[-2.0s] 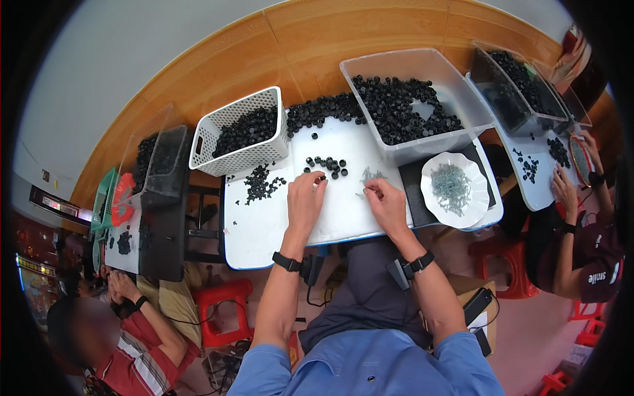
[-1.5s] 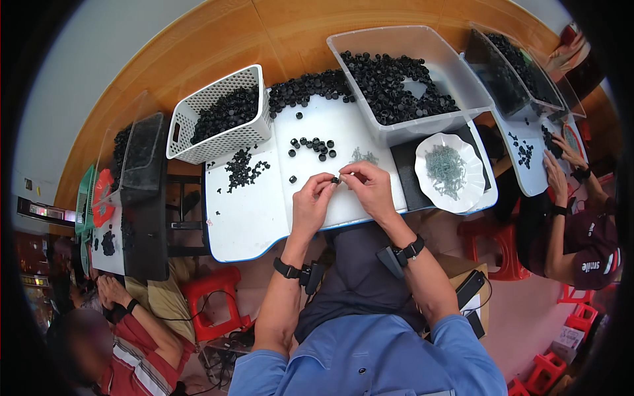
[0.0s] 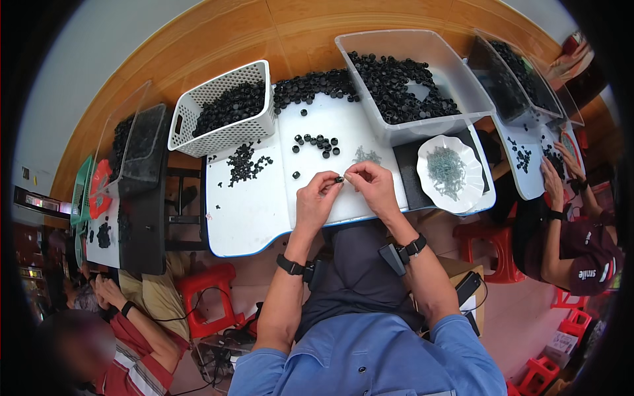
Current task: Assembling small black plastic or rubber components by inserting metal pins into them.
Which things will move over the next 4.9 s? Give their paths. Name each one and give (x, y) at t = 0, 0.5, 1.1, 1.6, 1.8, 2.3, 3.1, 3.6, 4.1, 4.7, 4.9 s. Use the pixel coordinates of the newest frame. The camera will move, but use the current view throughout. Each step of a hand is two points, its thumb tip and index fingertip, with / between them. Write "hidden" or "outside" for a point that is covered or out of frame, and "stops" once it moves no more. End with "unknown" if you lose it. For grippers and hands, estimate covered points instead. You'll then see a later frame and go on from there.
small black round cap: (296, 175) (296, 175) (296, 175) (296, 175) (296, 175) (299, 176) (331, 182) stops
left hand: (340, 185)/(336, 176) (341, 186)/(338, 176) (339, 185)/(335, 176) (339, 185)/(337, 175) (339, 186)/(337, 176) (301, 181)/(296, 174) (333, 187)/(327, 175) (335, 186)/(329, 176) stops

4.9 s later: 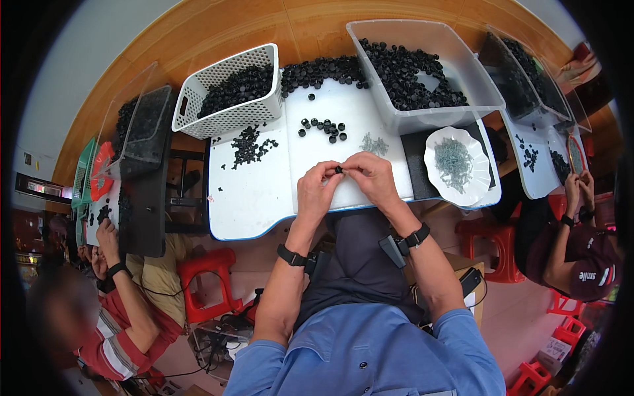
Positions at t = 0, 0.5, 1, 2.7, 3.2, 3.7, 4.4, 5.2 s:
small bunch of metal pins: (347, 168) (346, 169) (346, 169) hidden (365, 149) (357, 153) hidden hidden
right hand: (347, 169)/(344, 164) (345, 172)/(342, 168) (347, 168)/(345, 161) (364, 153)/(365, 152) (366, 149)/(366, 148) (357, 155)/(358, 150) (356, 160)/(358, 158) (359, 164)/(358, 160)

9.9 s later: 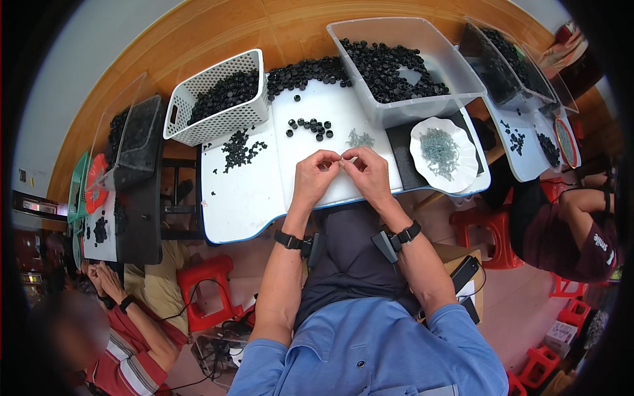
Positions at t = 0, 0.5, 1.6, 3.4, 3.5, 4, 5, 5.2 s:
left hand: (338, 163)/(338, 158) (339, 161)/(339, 155) (339, 157)/(339, 154) (336, 158)/(335, 156) (335, 155)/(333, 153) (337, 159)/(334, 154) (307, 136)/(302, 126) (308, 132)/(304, 124)

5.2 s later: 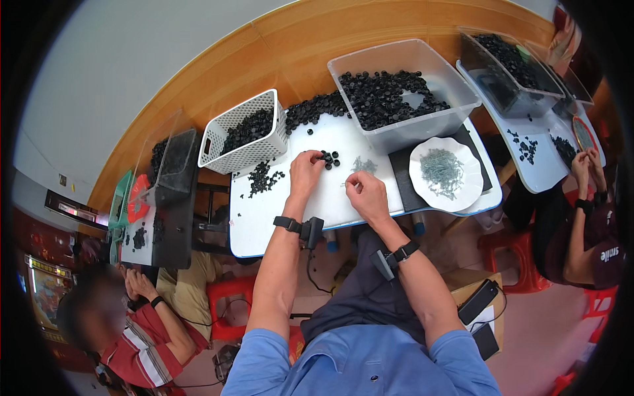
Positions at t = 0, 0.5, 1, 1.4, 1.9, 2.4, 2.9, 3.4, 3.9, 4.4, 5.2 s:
small black round cap: hidden (321, 159) (331, 179) (341, 183) (343, 183) (345, 183) (346, 182) (345, 184) (349, 180) hidden hidden
left hand: (322, 161)/(319, 154) (322, 163)/(317, 160) (335, 182)/(329, 176) (344, 187)/(339, 179) (345, 186)/(340, 179) (346, 187)/(341, 179) (347, 188)/(344, 180) (344, 188)/(343, 180) (347, 190)/(346, 178) (310, 160)/(304, 155) (318, 169)/(310, 160)

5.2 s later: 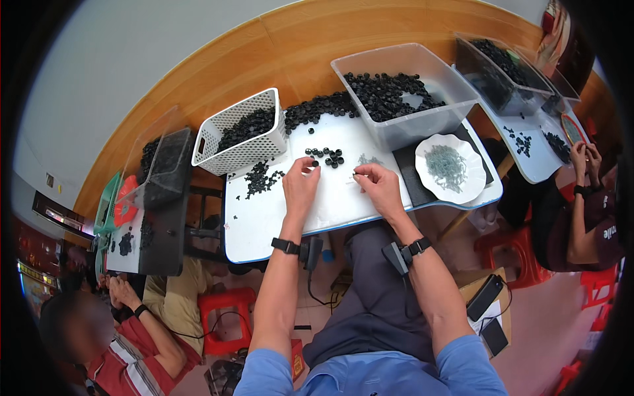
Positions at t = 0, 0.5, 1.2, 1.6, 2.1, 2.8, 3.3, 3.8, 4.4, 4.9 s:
small black round cap: (315, 163) (344, 182) (345, 183) stops
left hand: (319, 168)/(311, 160) (346, 188)/(341, 179) (347, 188)/(341, 177) (347, 188)/(344, 177) (348, 188)/(345, 177) (352, 188)/(347, 176) (352, 189)/(346, 180) stops

